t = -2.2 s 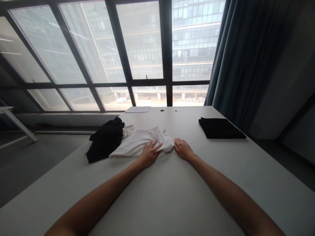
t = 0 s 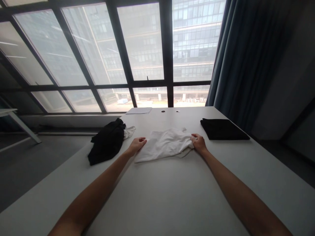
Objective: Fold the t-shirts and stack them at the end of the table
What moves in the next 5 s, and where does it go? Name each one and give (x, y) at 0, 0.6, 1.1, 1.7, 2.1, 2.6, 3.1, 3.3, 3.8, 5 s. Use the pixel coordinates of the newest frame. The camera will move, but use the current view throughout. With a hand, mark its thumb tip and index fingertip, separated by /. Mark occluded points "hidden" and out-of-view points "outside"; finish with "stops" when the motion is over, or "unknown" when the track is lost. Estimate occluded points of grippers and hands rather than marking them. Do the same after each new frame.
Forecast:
white t-shirt: (165, 144) (164, 146) (166, 145) (165, 148) (165, 148) (168, 143) (167, 154) (165, 155) (165, 159) (172, 150)
left hand: (147, 140)/(146, 139) (148, 143)/(150, 135) (148, 139)/(149, 134) (149, 138)/(150, 139) (146, 142)/(146, 139) (147, 137)/(147, 137) (154, 169)/(163, 165) (157, 143)/(158, 140) (153, 147)/(154, 145) (161, 153)/(159, 151)
right hand: (192, 137)/(191, 135) (189, 139)/(188, 133) (194, 133)/(193, 135) (192, 139)/(192, 135) (193, 138)/(195, 136) (199, 127)/(198, 129) (207, 157)/(204, 156) (196, 162)/(192, 156) (177, 162)/(181, 160) (187, 155)/(183, 149)

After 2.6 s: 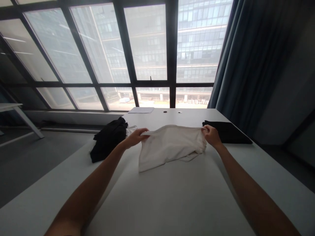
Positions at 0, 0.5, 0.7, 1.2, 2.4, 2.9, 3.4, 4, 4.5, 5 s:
white t-shirt: (171, 144) (169, 155) (167, 156) (167, 160) (174, 151) (176, 151) (178, 146) (178, 145) (178, 145) (174, 145)
left hand: (150, 137)/(150, 137) (156, 169)/(166, 166) (159, 143)/(161, 140) (155, 147)/(156, 146) (163, 153)/(160, 151) (158, 146)/(161, 142) (163, 148)/(163, 151) (150, 144)/(152, 143) (151, 142)/(153, 139) unknown
right hand: (202, 129)/(201, 131) (209, 160)/(206, 158) (198, 164)/(194, 158) (179, 163)/(183, 161) (189, 156)/(184, 150) (175, 167)/(178, 163) (194, 149)/(190, 147) (172, 164)/(171, 157) (175, 166)/(171, 154) (180, 156)/(180, 156)

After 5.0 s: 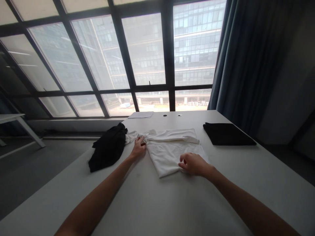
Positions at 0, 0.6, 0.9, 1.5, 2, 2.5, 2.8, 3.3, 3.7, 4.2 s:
white t-shirt: (175, 150) (173, 151) (175, 151) (175, 160) (173, 159) (176, 155) (176, 156) (172, 157) (173, 165) (173, 164)
right hand: (182, 162)/(181, 162) (192, 147)/(191, 146) (195, 144)/(193, 143) (222, 175)/(219, 178) (193, 186)/(184, 179) (196, 175)/(188, 176) (200, 178)/(193, 176) (202, 177)/(198, 179) (210, 194)/(208, 196) (189, 160)/(188, 152)

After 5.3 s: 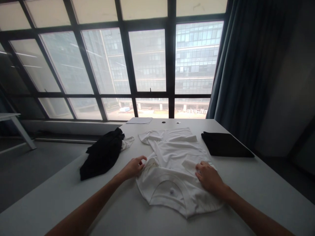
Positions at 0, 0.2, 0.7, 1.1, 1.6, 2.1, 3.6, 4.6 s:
white t-shirt: (175, 165) (175, 167) (176, 163) (175, 172) (177, 173) (175, 172) (172, 181) (178, 179)
left hand: (145, 164)/(148, 160) (145, 165)/(147, 159) (142, 160)/(143, 160) (127, 169)/(132, 164) (149, 190)/(154, 176) (138, 160)/(140, 159) (150, 175)/(150, 163) (152, 175)/(150, 162)
right hand: (198, 172)/(197, 171) (198, 172)/(197, 172) (182, 210)/(178, 208) (194, 229)/(188, 231) (182, 202)/(174, 192) (180, 211)/(171, 194) (199, 178)/(196, 171) (253, 174)/(251, 172)

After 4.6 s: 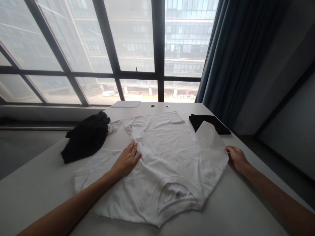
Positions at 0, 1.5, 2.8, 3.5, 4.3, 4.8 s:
white t-shirt: (165, 156) (160, 162) (160, 158) (160, 157) (162, 155) (161, 160)
left hand: (140, 154)/(138, 144) (140, 140)/(136, 134) (134, 150)/(135, 143) (113, 157)/(117, 148) (159, 182)/(167, 168) (158, 193)/(167, 177)
right hand: (226, 147)/(225, 146) (181, 150)/(181, 142) (186, 167)/(181, 156) (211, 153)/(212, 147) (214, 152)/(212, 145) (204, 161)/(202, 153)

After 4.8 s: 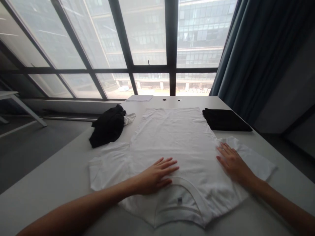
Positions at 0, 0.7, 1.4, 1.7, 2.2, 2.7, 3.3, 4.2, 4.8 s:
right hand: (217, 156)/(216, 148) (180, 165)/(174, 155) (190, 161)/(185, 150) (191, 148)/(187, 141) (194, 174)/(186, 157) (200, 215)/(184, 186) (205, 117)/(200, 116) (191, 116)/(186, 115) (191, 115)/(187, 115)

